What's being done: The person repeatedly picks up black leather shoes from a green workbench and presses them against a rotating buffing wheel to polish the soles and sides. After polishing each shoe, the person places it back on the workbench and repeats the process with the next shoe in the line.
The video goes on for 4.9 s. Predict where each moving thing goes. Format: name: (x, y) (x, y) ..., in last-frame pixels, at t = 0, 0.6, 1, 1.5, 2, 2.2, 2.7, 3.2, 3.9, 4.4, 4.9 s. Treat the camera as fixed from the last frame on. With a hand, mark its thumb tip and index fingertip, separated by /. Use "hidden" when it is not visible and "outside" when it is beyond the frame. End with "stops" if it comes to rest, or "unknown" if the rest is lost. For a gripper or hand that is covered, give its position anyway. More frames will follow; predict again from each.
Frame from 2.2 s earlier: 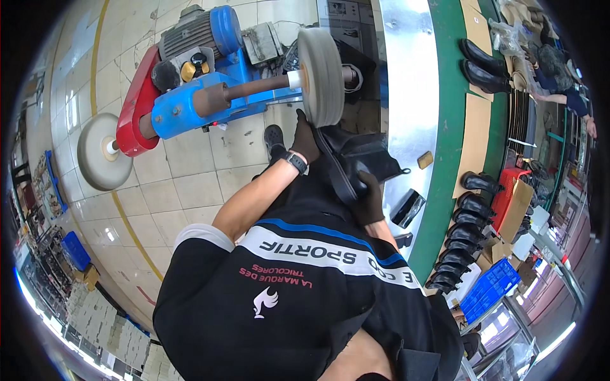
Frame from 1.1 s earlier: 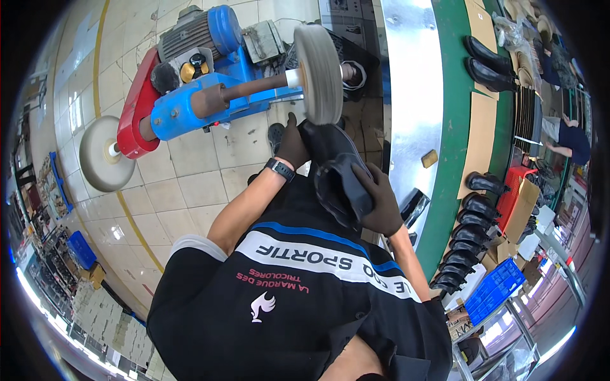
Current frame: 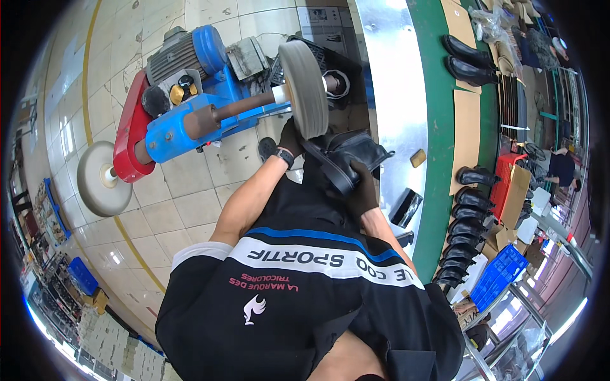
black leather ankle boot: (343, 159) (312, 156) (340, 162) (319, 165) (320, 167) (321, 172) (319, 174) (330, 174) (330, 172) (314, 144) (304, 139)
left hand: (297, 118)/(308, 115) (303, 107)/(299, 112) (373, 164)/(368, 159) (298, 139)/(295, 130) (298, 131)/(304, 128) (303, 147)/(296, 129) (284, 152)/(277, 135) (314, 145)/(315, 133) (308, 154)/(312, 140) (289, 134)/(295, 130) (272, 141)/(277, 131)
right hand: (350, 167)/(342, 162) (334, 153)/(318, 160) (319, 151)/(312, 145) (329, 155)/(316, 156) (325, 160)/(315, 159) (328, 164)/(314, 164) (327, 206)/(337, 158) (348, 199)/(340, 171) (360, 189)/(329, 178) (337, 147)/(313, 143) (323, 138)/(312, 133)

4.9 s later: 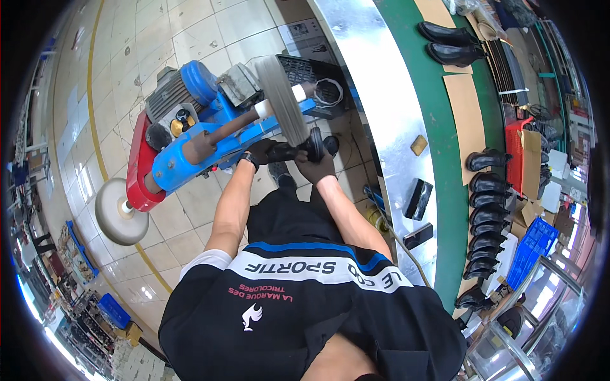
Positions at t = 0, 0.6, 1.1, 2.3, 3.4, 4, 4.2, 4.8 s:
black leather ankle boot: (303, 150) (374, 171) (491, 139) (485, 156) stops
black leather ankle boot: (455, 54) (455, 54) (455, 54) (457, 84) (165, 168) (184, 166) (184, 170) (197, 165)
black polishing wax block: (417, 199) (417, 199) (417, 199) hidden (405, 189) (312, 151) (317, 150) (333, 146)
left hand: (274, 158)/(278, 147) (336, 168)/(340, 148) (473, 86)/(469, 88) (381, 114)/(379, 108) (212, 163)/(214, 146) (208, 181)/(213, 166) (205, 183)/(210, 168) (203, 187)/(210, 173)
right hand: (319, 145)/(307, 141) (394, 183)/(400, 169) (483, 150)/(478, 147) (445, 84)/(449, 81) (396, 197)/(417, 194) (308, 168)/(322, 145) (310, 166)/(324, 144) (324, 159)/(344, 140)

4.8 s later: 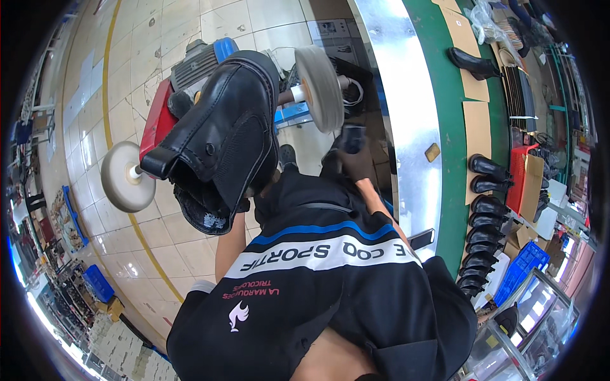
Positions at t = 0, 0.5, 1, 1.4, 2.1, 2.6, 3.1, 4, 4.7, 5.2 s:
black leather ankle boot: (221, 141) (307, 142) (379, 158) (371, 175) (361, 156) (357, 156) (334, 152) (357, 147) (340, 143) (349, 148)
black polishing wax block: (351, 139) (421, 184) (423, 175) stops
left hand: (223, 164)/(231, 152) (247, 152)/(260, 143) (308, 133)/(321, 138) (307, 144)/(311, 147) (303, 112)/(329, 116) (311, 115)/(329, 112) (312, 123)/(327, 123) (314, 126)/(322, 122) (321, 111)/(317, 118) (380, 141)/(375, 136)
right hand: (342, 150)/(361, 134) (416, 183)/(429, 184) (407, 207)/(426, 139) (400, 215)/(376, 170) (371, 176)/(356, 169) (355, 191)/(355, 178) (345, 180)/(330, 149) (380, 147)/(370, 147) (347, 156)/(336, 158) (318, 172)/(317, 159)

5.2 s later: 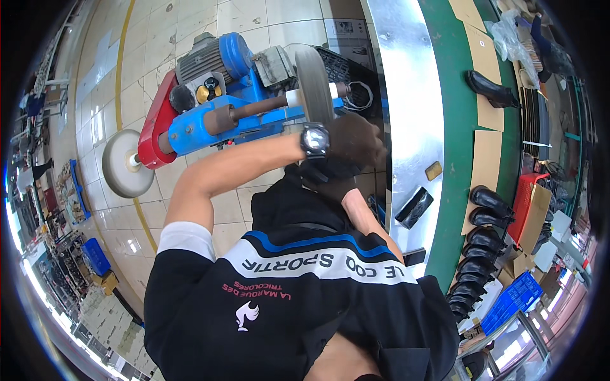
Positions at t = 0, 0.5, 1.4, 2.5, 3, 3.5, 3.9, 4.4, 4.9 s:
black leather ankle boot: (329, 167) (344, 166) (327, 174) (343, 173) (341, 176) (328, 175) (321, 160) (318, 140) (314, 155)
left hand: (372, 158)/(367, 152) (342, 186)/(344, 173) (291, 151)/(288, 148) (316, 150)/(319, 143) (315, 159)/(317, 153) (299, 160)/(303, 150) (298, 143)/(307, 133) (290, 139)/(293, 134) (294, 146)/(300, 141)
right hand: (309, 179)/(310, 165) (348, 163)/(331, 162) (327, 186)/(333, 160) (365, 192)/(342, 181) (372, 193)/(343, 187) (358, 185)/(330, 182) (345, 161)/(321, 155) (334, 134)/(324, 127) (327, 152)/(316, 149)

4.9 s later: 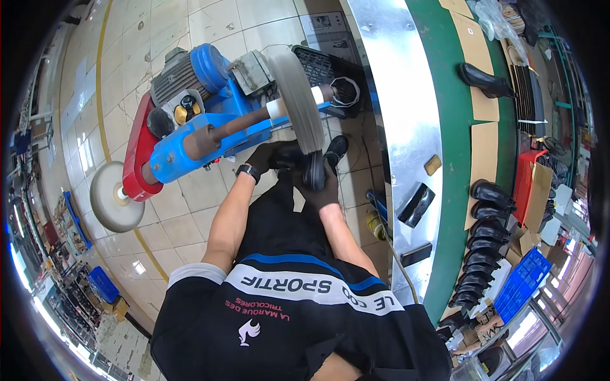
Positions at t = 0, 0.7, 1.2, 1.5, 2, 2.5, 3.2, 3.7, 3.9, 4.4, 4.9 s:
black leather ankle boot: (305, 164) (312, 189) (323, 205) (357, 212) (457, 156) (468, 168) hidden hidden hidden (495, 188) (495, 188)
black leather ankle boot: (486, 82) (486, 82) (486, 82) (486, 82) (486, 82) (486, 82) (496, 94) (476, 143) (376, 249) (305, 233) (341, 205)
left hand: (283, 157)/(289, 150) (284, 171)/(291, 160) (314, 207)/(323, 170) (393, 216)/(419, 162) (430, 131)/(424, 134) (344, 151)/(340, 148) (348, 164)/(350, 144) (418, 118)/(426, 103) (342, 129)/(362, 116) (259, 200)/(283, 168) (295, 130)/(329, 137)
right hand: (319, 161)/(307, 158) (342, 218)/(327, 199) (368, 245)/(353, 206) (394, 237)/(375, 198) (480, 176)/(476, 160) (479, 152)/(480, 168) (435, 65)/(445, 65) (490, 114)/(488, 119) (464, 185)/(513, 160) (361, 268)/(351, 218) (345, 227)/(336, 211)

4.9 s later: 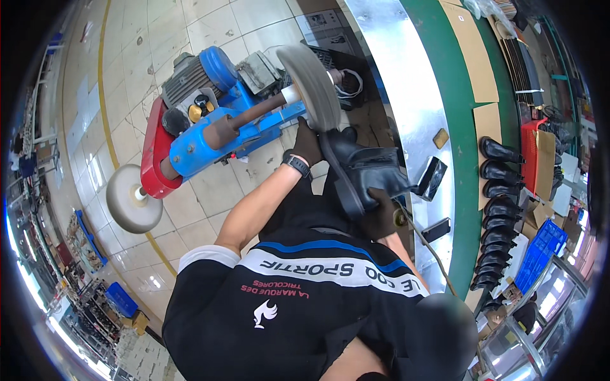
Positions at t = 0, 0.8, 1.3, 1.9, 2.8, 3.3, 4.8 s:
black leather ankle boot: (362, 171) (356, 176) (327, 159) (361, 157) (352, 131) (332, 143) (352, 153)
left hand: (309, 115)/(342, 117) (331, 155)/(327, 136) (320, 127)/(324, 120) (341, 144)/(338, 130) (300, 118)/(293, 107) (314, 92)/(313, 90) (365, 213)/(372, 208)
right hand: (368, 196)/(358, 183) (363, 216)/(366, 189) (348, 175)/(335, 144) (369, 195)/(375, 168) (378, 140)/(362, 140) (345, 153)/(335, 157) (355, 145)/(338, 152)

